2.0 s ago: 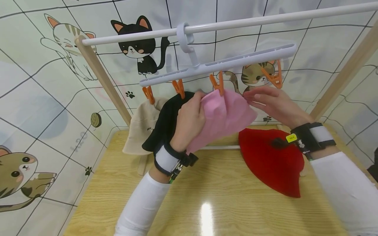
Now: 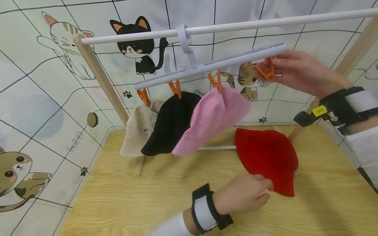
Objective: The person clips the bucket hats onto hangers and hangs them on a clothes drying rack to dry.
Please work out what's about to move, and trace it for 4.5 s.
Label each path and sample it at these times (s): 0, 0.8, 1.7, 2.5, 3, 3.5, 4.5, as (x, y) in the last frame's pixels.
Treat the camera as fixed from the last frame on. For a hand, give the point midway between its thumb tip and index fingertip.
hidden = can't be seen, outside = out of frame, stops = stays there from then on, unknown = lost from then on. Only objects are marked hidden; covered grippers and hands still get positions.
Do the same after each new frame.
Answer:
red bucket hat: (269, 157) (268, 153) (264, 151) (247, 152) (235, 155) (232, 154) (231, 146)
left hand: (273, 196) (298, 187) (285, 191) (268, 182) (260, 184) (250, 181) (253, 160)
right hand: (271, 65) (268, 70) (268, 72) (265, 71) (264, 73) (263, 75) (262, 76)

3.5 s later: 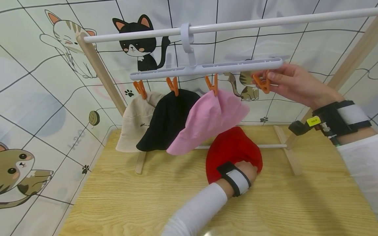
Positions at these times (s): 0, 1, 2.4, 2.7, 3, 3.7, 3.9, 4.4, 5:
red bucket hat: (233, 153) (232, 146) (257, 130) (257, 129) (258, 128) (260, 124) (260, 121) (259, 119) (260, 117)
pale blue hanger with orange clips: (207, 69) (207, 69) (204, 71) (201, 71) (199, 70) (199, 70) (199, 70) (198, 70) (203, 71)
left hand: (251, 180) (254, 159) (253, 121) (255, 115) (256, 111) (258, 102) (257, 99) (255, 98) (252, 113)
right hand: (265, 74) (264, 76) (262, 79) (260, 81) (260, 82) (260, 79) (261, 78) (261, 77) (264, 77)

